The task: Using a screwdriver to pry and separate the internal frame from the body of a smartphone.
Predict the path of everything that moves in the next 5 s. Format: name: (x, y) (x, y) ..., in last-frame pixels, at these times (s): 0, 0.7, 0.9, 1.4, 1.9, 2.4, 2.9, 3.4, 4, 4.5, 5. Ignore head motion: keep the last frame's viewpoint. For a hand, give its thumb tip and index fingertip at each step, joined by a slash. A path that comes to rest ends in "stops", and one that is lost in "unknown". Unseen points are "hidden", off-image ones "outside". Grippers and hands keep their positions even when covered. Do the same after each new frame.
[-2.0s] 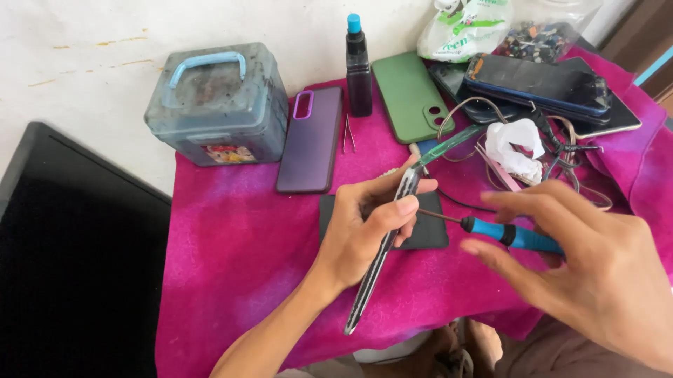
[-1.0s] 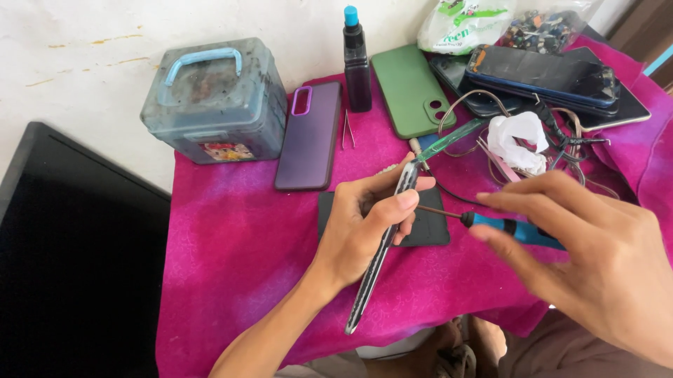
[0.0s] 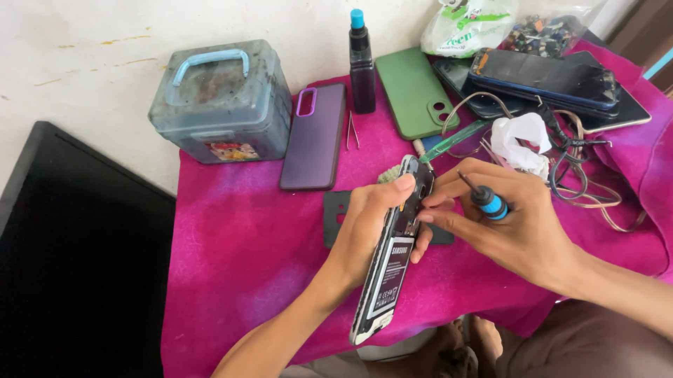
Samsung smartphone with exposed battery: (392, 250) (386, 253) (383, 261) (378, 245) (377, 243) (374, 239) (372, 229) (371, 223) (375, 222) (374, 221) (371, 230)
blue-handled screwdriver: (486, 200) (442, 235) (436, 251) (621, 108) (610, 70) (609, 90) hidden hidden hidden hidden (529, 373)
dark blue smartphone: (545, 80) (545, 80) (545, 80) (545, 80) (543, 86) (551, 89) (672, 136) outside hidden hidden hidden
left hand: (411, 180)/(429, 219) (411, 176)/(433, 217) (411, 177)/(435, 235) (386, 162)/(431, 213) (382, 158)/(425, 211) (377, 157)/(416, 208) (375, 152)/(427, 192) (364, 143)/(418, 179) (374, 139)/(413, 191) (375, 148)/(429, 167) (388, 149)/(419, 202)
right hand: (425, 218)/(422, 209) (462, 226)/(430, 212) (475, 234)/(433, 218) (584, 95)/(555, 129) (558, 115)/(575, 76) (566, 121)/(586, 78) (655, 215)/(646, 184) (471, 325)/(476, 304) (472, 325)/(477, 303) (465, 325)/(472, 302) outside/(510, 362)

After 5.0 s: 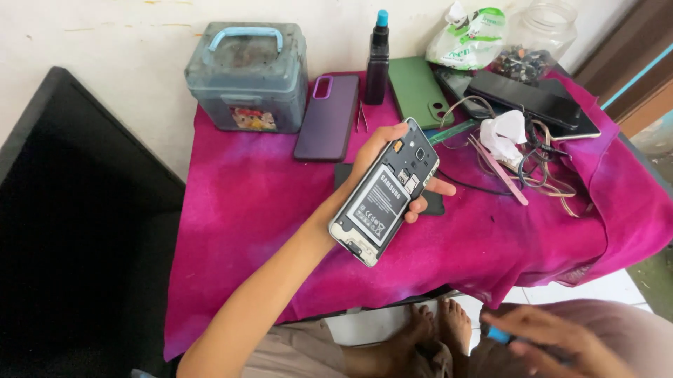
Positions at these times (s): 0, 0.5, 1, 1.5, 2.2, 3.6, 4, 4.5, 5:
Samsung smartphone with exposed battery: (385, 193) (382, 183) (385, 182) (388, 181) (393, 182) (392, 184) (395, 183) (396, 182) (402, 194)
blue-handled screwdriver: (501, 335) (492, 159) (493, 171) (492, 176) (489, 176) (492, 176) (493, 178) (496, 179) (492, 187)
left hand: (407, 124)/(429, 171) (410, 126)/(425, 157) (413, 124)/(427, 138) (418, 124)/(425, 147) (424, 126)/(418, 155) (421, 126)/(437, 147) (425, 128)/(424, 159) (426, 127)/(419, 159) (438, 139)/(442, 171)
right hand: (509, 348)/(484, 327) (486, 163)/(492, 155) (489, 176)/(497, 167) (486, 182)/(494, 173) (482, 182)/(489, 175) (488, 182)/(491, 173) (488, 186)/(494, 178) (491, 191)/(495, 178) (484, 192)/(496, 183)

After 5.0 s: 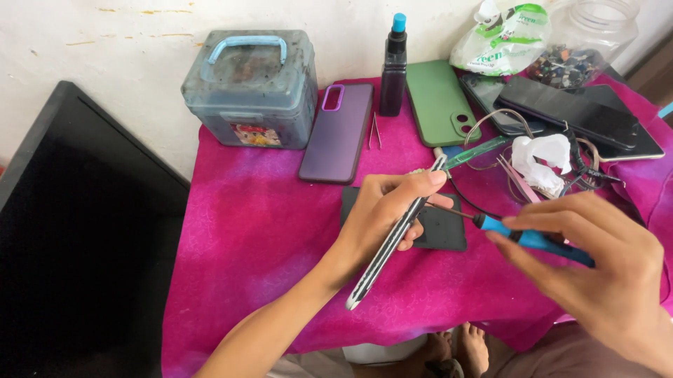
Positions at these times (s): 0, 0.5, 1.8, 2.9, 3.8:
Samsung smartphone with exposed battery: (395, 234) (400, 237) (404, 242) (404, 248) (396, 239)
left hand: (439, 174)/(445, 208) (442, 179)/(445, 209) (447, 185)/(454, 187) (444, 193)/(450, 175) (421, 179)/(452, 168)
right hand: (496, 235)/(511, 227) (494, 240)/(506, 232) (498, 247)/(498, 231) (509, 247)/(498, 246) (514, 249)/(506, 212)

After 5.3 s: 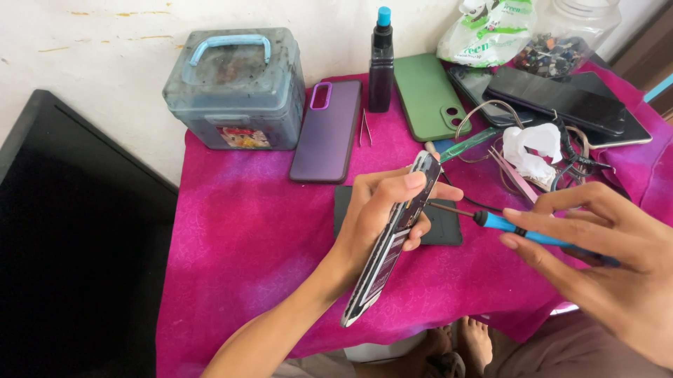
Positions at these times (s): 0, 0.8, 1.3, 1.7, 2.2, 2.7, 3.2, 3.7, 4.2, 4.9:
Samsung smartphone with exposed battery: (392, 239) (401, 247) (399, 249) (399, 247) (399, 248) (398, 250) (397, 249) (411, 261) (405, 256) (407, 253)
blue-handled screwdriver: (511, 226) (511, 238) (517, 242) (509, 242) (509, 243) (509, 241) (513, 245) (506, 253) (511, 245) (511, 236)
left hand: (421, 177)/(438, 198) (442, 190)/(444, 153) (442, 192)/(451, 156) (441, 191)/(451, 158) (442, 192)/(451, 158) (438, 191)/(453, 172) (439, 189)/(456, 192) (460, 217)/(461, 165) (448, 211)/(453, 154) (446, 204)/(446, 150)
right hand: (517, 248)/(507, 210) (507, 242)/(521, 247) (501, 253)/(520, 235) (503, 253)/(508, 247) (503, 249)/(511, 240) (501, 251)/(504, 233) (486, 264)/(516, 226) (509, 259)/(511, 288) (496, 262)/(481, 226) (500, 249)/(491, 207)

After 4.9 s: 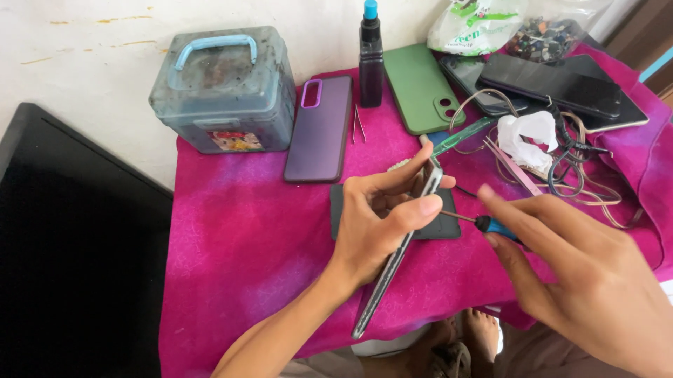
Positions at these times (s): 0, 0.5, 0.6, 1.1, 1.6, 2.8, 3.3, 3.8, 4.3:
Samsung smartphone with exposed battery: (397, 250) (399, 250) (399, 251) (398, 252) (399, 255) (397, 253) (395, 248) (393, 226) (389, 236)
blue-handled screwdriver: (501, 228) (504, 231) (505, 225) (506, 227) (512, 233) (510, 233) (507, 224) (515, 161) (463, 196)
left hand: (434, 199)/(432, 144) (435, 203)/(433, 144) (434, 199)/(433, 143) (433, 199)/(431, 145) (434, 202)/(433, 145) (428, 196)/(433, 144) (431, 188)/(424, 148) (452, 211)/(405, 135) (456, 222)/(402, 141)
right hand: (490, 242)/(479, 200) (502, 243)/(484, 201) (497, 238)/(482, 198) (514, 248)/(473, 215) (528, 254)/(495, 224) (515, 242)/(499, 227) (501, 234)/(501, 214) (493, 172)/(509, 176) (455, 205)/(460, 203)

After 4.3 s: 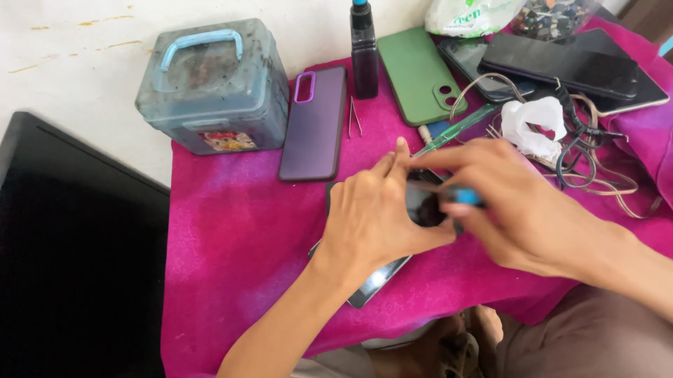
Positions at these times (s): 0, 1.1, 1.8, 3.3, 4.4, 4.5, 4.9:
Samsung smartphone with exposed battery: (385, 236) (399, 226) (411, 238) (394, 239) (396, 236) (400, 235) (401, 231)
blue-handled screwdriver: (460, 195) (526, 158) (506, 203) (490, 232) (468, 229) (490, 205) (540, 189)
left hand: (455, 221)/(397, 136) (388, 156)/(457, 161) (423, 178)/(455, 205) (417, 160)/(463, 203) (419, 157)/(434, 212) (436, 169)/(439, 199) (463, 219)/(403, 140)
right hand: (451, 205)/(456, 202) (470, 188)/(466, 165) (451, 211)/(452, 198) (462, 207)/(455, 190) (446, 199)/(440, 186) (459, 185)/(447, 178) (493, 158)/(469, 151)

